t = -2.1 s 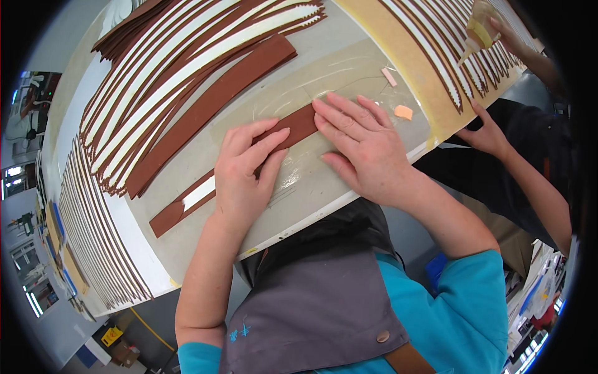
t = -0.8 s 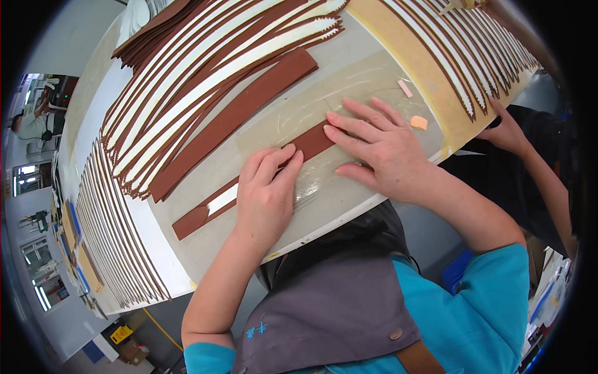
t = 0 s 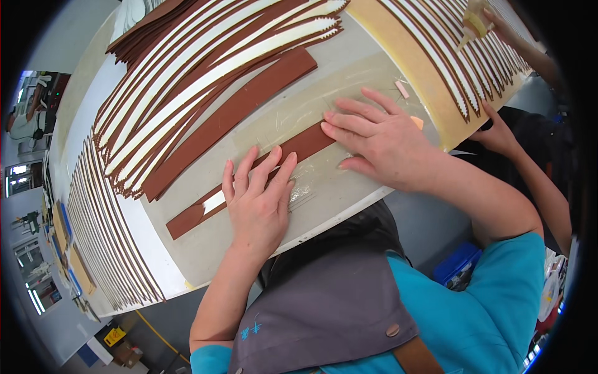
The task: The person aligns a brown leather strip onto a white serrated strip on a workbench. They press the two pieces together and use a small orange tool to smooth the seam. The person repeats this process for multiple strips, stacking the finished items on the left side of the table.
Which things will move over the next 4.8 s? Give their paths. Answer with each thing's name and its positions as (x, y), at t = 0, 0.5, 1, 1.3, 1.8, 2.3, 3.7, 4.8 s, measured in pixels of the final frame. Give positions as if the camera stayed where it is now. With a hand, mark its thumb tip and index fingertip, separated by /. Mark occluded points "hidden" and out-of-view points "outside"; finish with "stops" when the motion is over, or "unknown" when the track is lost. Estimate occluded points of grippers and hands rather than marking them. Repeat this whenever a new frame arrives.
small orange tool: (418, 122) (418, 122) (418, 122) (418, 122) (418, 122) (418, 122) (418, 122) (424, 111)
left hand: (286, 183)/(294, 157) (289, 152)/(283, 139) (287, 166)/(293, 151) (287, 166)/(292, 151) (286, 170)/(291, 154) (279, 185)/(284, 167) (272, 181)/(279, 162) (278, 177)/(289, 156)
right hand: (348, 163)/(330, 126) (335, 131)/(322, 112) (346, 156)/(337, 139) (347, 158)/(341, 132) (346, 163)/(340, 133) (350, 156)/(341, 133) (344, 162)/(339, 135) (421, 113)/(426, 109)

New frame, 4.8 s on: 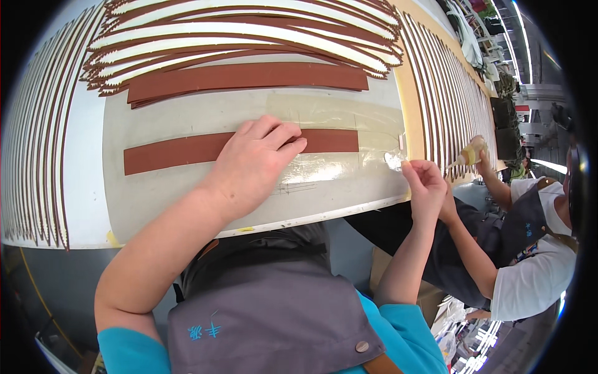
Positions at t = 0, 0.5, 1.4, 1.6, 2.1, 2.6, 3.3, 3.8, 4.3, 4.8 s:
small orange tool: (406, 164) (314, 124) (316, 127) (313, 126) (320, 146) (314, 150) (316, 150) (318, 146) (312, 129) (317, 124)
right hand: (402, 164)/(407, 162) (311, 124)/(314, 122) (312, 126)/(313, 124) (310, 124)/(310, 124) (318, 142)/(322, 141) (310, 148)/(314, 147) (311, 150)/(313, 147) (317, 142)/(318, 139) (311, 126)/(312, 125) (317, 123)/(318, 120)

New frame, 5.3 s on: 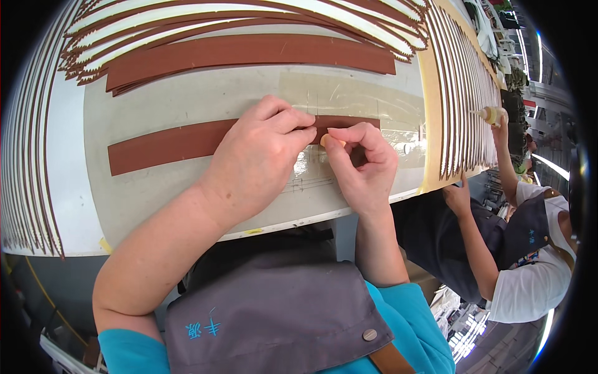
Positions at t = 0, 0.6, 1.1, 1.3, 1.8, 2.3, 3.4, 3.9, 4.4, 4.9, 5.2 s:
folded brown leather strip: (231, 134) (234, 135) (249, 129) (253, 123) (234, 128) (261, 52) hidden hidden hidden hidden hidden
small orange tool: (331, 140) (333, 143) (397, 143) (413, 149) (414, 158) stops
small stack of brown leather strips: (249, 51) (249, 51) (249, 51) (249, 51) (249, 51) (249, 51) (261, 65) outside stops
left hand: (292, 145)/(311, 131) (294, 148)/(313, 135) (249, 165)/(269, 122) (137, 165)/(120, 123) (144, 175)/(140, 152) (118, 98)/(127, 78) (147, 92)/(152, 58) unknown
right hand: (324, 143)/(330, 138) (326, 142)/(330, 141) (398, 143)/(400, 137) (412, 148)/(414, 142) (342, 136)/(349, 98) (368, 90)/(372, 71) (367, 70)/(368, 47) outside outside outside outside

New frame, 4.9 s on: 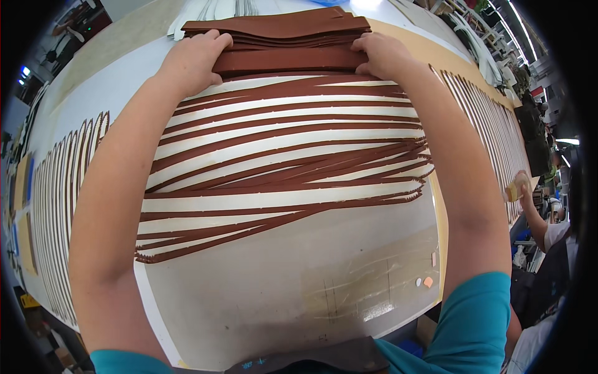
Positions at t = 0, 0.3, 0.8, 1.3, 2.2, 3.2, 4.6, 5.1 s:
small stack of brown leather strips: (290, 62) (288, 65) (286, 66) (257, 73) (269, 70) (275, 82) hidden hidden
brown strip with white serrated insert: hidden hidden hidden hidden hidden (270, 180) (262, 203) (318, 305)
pile of brown and white strips: (285, 151) (285, 151) (285, 151) (285, 151) (285, 151) (262, 141) (265, 131) (265, 131)
left hand: (213, 78)/(223, 49) (216, 85)/(221, 59) (215, 80)/(216, 50) (196, 95)/(186, 77) (212, 65)/(203, 75) (248, 206)/(245, 175) (248, 204)/(238, 194) (209, 310)/(208, 296)
right hand: (362, 69)/(355, 47) (359, 71)/(352, 48) (361, 63)/(358, 40) (325, 66)/(330, 59) (331, 72)/(330, 49) (350, 190)/(352, 163) (360, 193)/(366, 178) (388, 288)/(395, 270)

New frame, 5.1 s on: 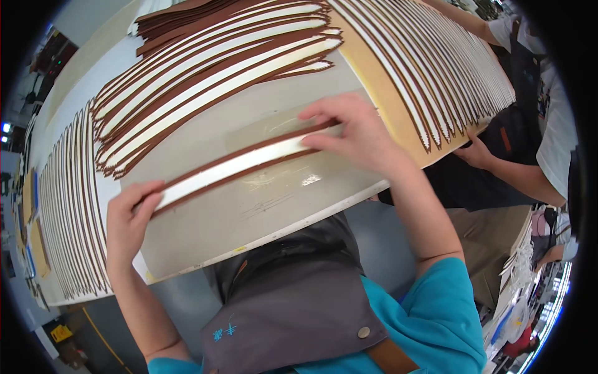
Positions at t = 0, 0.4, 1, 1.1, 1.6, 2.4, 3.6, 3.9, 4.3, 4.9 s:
brown strip with white serrated insert: (238, 165) (241, 169) (255, 164) (258, 163) (260, 163) (252, 166) (254, 168) (245, 170) (241, 171) (234, 176)
left hand: (156, 193)/(156, 182) (160, 204)/(162, 195) (168, 200)/(170, 190) (169, 199)/(170, 190) (168, 201)/(165, 197) (300, 155)/(308, 144) (300, 155)/(306, 146) (304, 156)/(309, 145) (303, 154)/(309, 145) (311, 153)/(312, 142)
right hand: (307, 140)/(304, 117) (321, 170)/(320, 143) (351, 153)/(360, 121) (352, 152)/(361, 122) (351, 148)/(360, 122) (353, 148)/(363, 121) (355, 145)/(367, 118) (350, 140)/(356, 114) (347, 141)/(342, 108) (324, 147)/(316, 130)

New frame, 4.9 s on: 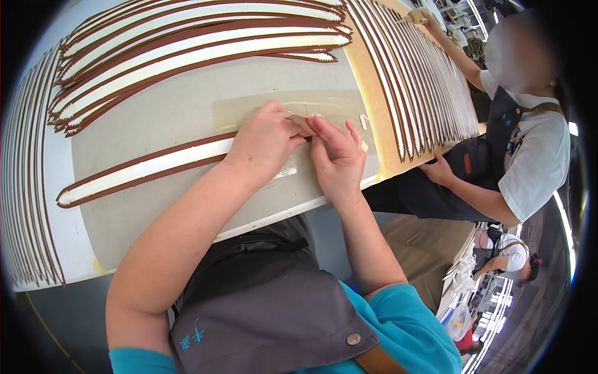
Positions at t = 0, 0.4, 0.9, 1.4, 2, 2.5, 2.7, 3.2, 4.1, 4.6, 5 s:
brown strip with white serrated insert: (210, 151) (201, 152) (206, 150) (210, 150) (197, 153) (201, 152) (196, 154) (199, 153) (219, 147) (219, 148) (189, 150)
left hand: (302, 141)/(305, 130) (302, 147)/(297, 117) (285, 145)/(291, 117) (281, 147)/(287, 117) (260, 150)/(275, 130) (263, 151)/(278, 138) (254, 152)/(270, 139) (238, 174)/(253, 151) (263, 158)/(280, 134) (258, 167)/(270, 139) (271, 139)/(271, 120)
right hand: (315, 139)/(312, 120) (307, 150)/(304, 121) (296, 175)/(306, 134) (303, 167)/(304, 138) (304, 164)/(304, 137) (296, 170)/(293, 140) (293, 171)/(289, 139) (309, 168)/(301, 138) (299, 170)/(296, 136) (299, 164)/(296, 137) (302, 131)/(300, 114)

